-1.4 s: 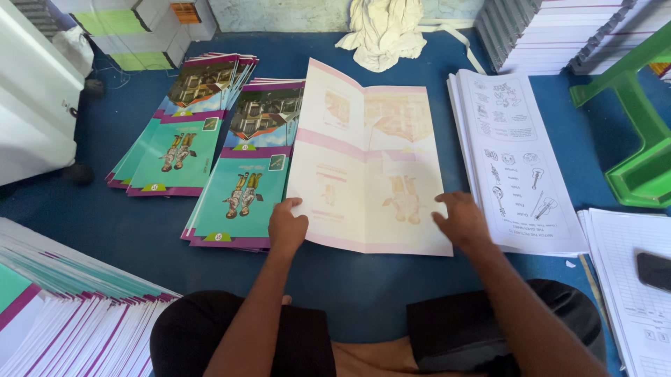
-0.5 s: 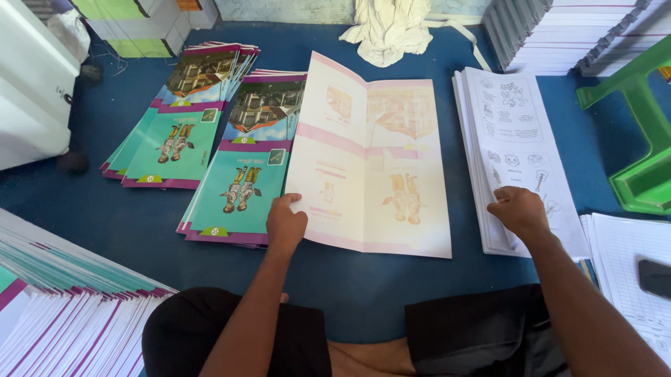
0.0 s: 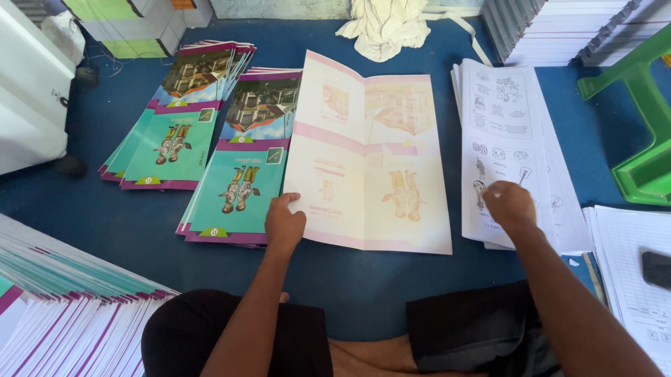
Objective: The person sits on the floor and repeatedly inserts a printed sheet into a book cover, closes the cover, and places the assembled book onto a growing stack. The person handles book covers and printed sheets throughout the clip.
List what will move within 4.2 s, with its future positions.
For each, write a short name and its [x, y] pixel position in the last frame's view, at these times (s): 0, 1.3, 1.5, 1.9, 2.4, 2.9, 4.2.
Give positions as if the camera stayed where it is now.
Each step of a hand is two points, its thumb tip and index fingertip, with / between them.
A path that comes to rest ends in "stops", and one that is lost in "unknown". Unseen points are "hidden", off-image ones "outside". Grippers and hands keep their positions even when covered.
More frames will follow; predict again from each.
teal and purple book cover with pinkish inside: [366, 153] [364, 153] [364, 153] [360, 152] [346, 146] [345, 147] [395, 142]
folded white printed sheets: [503, 153] [489, 152] [487, 151] [454, 143] [402, 139] [396, 144] [395, 149]
left hand: [297, 215]/[296, 197] [295, 211]/[289, 185] [295, 209]/[274, 180] [304, 206]/[301, 183] [315, 203]/[316, 190] [321, 202]/[323, 189] [367, 224]/[360, 216]
right hand: [483, 193]/[488, 190] [514, 202]/[517, 202] [507, 199]/[513, 192] [480, 189]/[479, 178] [435, 182]/[432, 171] [429, 188]/[427, 177] [427, 199]/[424, 189]

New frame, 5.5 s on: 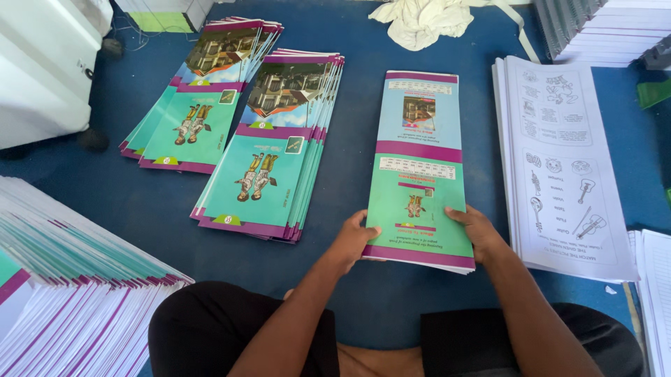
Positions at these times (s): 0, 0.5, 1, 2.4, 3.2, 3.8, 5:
teal and purple book cover with pinkish inside: [418, 159] [424, 137] [421, 111] [440, 135] [417, 108] [299, 142] outside
left hand: [380, 228]/[378, 216] [374, 201]/[381, 196] [366, 91]/[368, 86] [393, 126]/[399, 115] [359, 119]/[345, 83] [270, 164]/[251, 113] outside
right hand: [445, 209]/[447, 205] [450, 202]/[447, 188] [454, 198]/[451, 177] [479, 147]/[488, 113] [467, 194]/[456, 179] [401, 202]/[388, 180] outside

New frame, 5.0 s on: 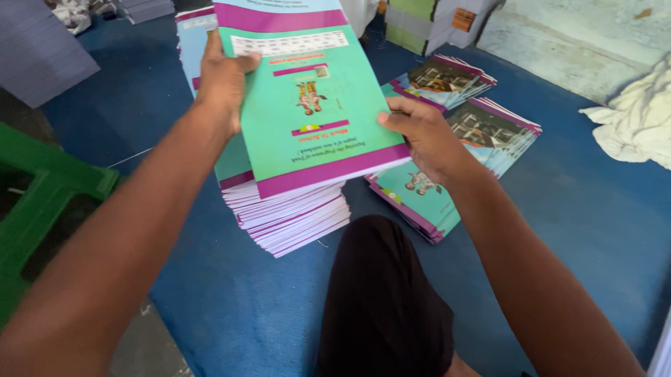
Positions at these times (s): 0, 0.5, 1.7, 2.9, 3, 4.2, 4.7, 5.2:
teal and purple book cover with pinkish inside: [291, 47] [237, 50] [248, 64] [436, 125] stops
left hand: [258, 54]/[245, 22] [216, 66]/[205, 43] [227, 91]/[218, 82] [421, 62]/[413, 68] [440, 69]/[434, 74] [483, 213]/[490, 208] [484, 225]/[474, 193] [484, 217]/[485, 201]
right hand: [383, 116]/[369, 108] [323, 112]/[319, 108] [319, 125]/[324, 106] [486, 147]/[496, 141] [504, 154]/[514, 148] [667, 315]/[663, 309] [665, 314]/[669, 313] [654, 314]/[661, 315]

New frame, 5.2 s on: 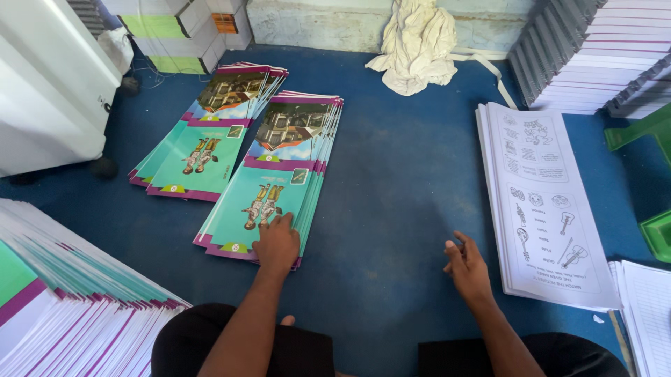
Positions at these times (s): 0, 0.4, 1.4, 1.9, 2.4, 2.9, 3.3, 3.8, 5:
teal and purple book cover with white inside: [278, 168] [315, 153] [385, 190] [391, 189] [390, 190] [389, 190] [388, 190] [391, 188] [374, 188]
left hand: [294, 232]/[289, 214] [303, 209]/[302, 192] [347, 236]/[341, 223] [386, 254]/[374, 228] [406, 288]/[408, 270] [397, 264]/[393, 266] [395, 262]/[389, 264] [400, 265]/[391, 266] [309, 227]/[299, 221]
right hand: [448, 242]/[457, 233] [445, 248]/[454, 237] [434, 254]/[426, 257] [438, 254]/[435, 252] [436, 251]/[428, 250] [444, 244]/[427, 252] [440, 244]/[425, 253] [434, 245]/[417, 259] [445, 262]/[442, 257]

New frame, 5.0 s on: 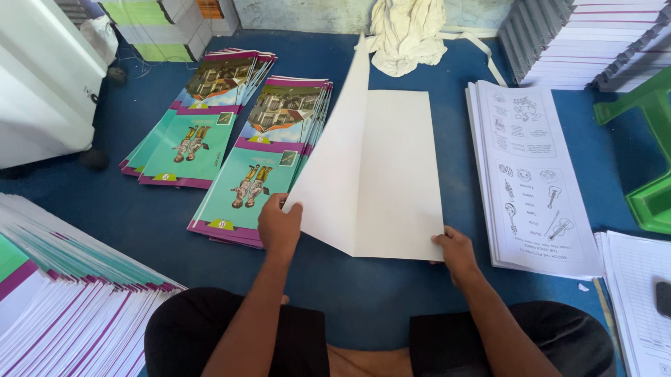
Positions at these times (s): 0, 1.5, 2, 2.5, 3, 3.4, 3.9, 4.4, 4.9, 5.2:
teal and purple book cover with white inside: [364, 168] [369, 167] [369, 167] [369, 165] [369, 166] [370, 166] [369, 167] [368, 166] [355, 158] [350, 157]
folded white printed sheets: [532, 170] [533, 170] [529, 170] [514, 173] [504, 175] [498, 173] [499, 173] [475, 162] [415, 155] [401, 155]
left hand: [299, 206]/[289, 200] [305, 205]/[297, 192] [307, 206]/[298, 193] [307, 208]/[298, 196] [306, 206]/[298, 195] [307, 208]/[300, 196] [307, 210]/[301, 198] [310, 207]/[306, 193] [312, 201]/[310, 184] [318, 198]/[317, 180]
right hand: [434, 235]/[431, 231] [492, 213]/[507, 206] [497, 210]/[508, 203] [496, 211]/[516, 212] [498, 222]/[560, 227] [499, 223]/[527, 234] [521, 221]/[533, 231] [498, 203]/[500, 199] [441, 190]/[439, 182] [427, 191]/[425, 183]

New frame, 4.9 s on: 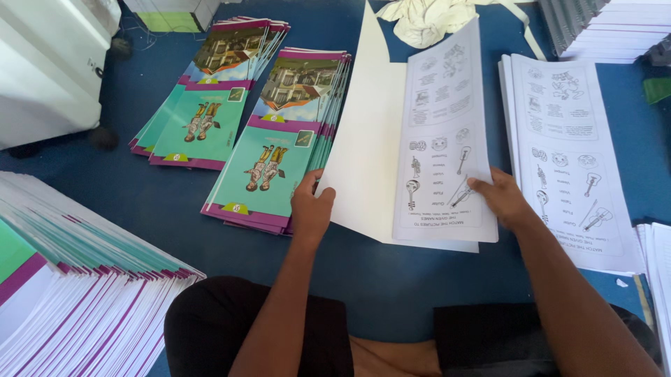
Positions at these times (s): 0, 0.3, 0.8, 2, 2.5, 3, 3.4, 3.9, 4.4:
teal and purple book cover with white inside: [377, 145] [372, 143] [395, 134] [418, 146] [421, 148] [429, 136] [432, 112] [439, 102] [457, 112]
folded white printed sheets: [443, 141] [429, 141] [438, 144] [421, 154] hidden hidden hidden hidden hidden
left hand: [330, 190]/[328, 172] [336, 188]/[336, 168] [362, 180]/[386, 194] [377, 214]/[372, 197] [380, 217]/[373, 198] [386, 215]/[383, 209] [385, 181]/[393, 177] [391, 107]/[390, 93] [406, 122]/[408, 104]
right hand: [470, 181]/[468, 171] [455, 181]/[452, 172] [452, 183]/[449, 174] [448, 190]/[445, 185] [465, 163]/[447, 172] [453, 160]/[454, 148] [466, 156]/[463, 137] [478, 166]/[475, 144] [495, 128]/[506, 94]

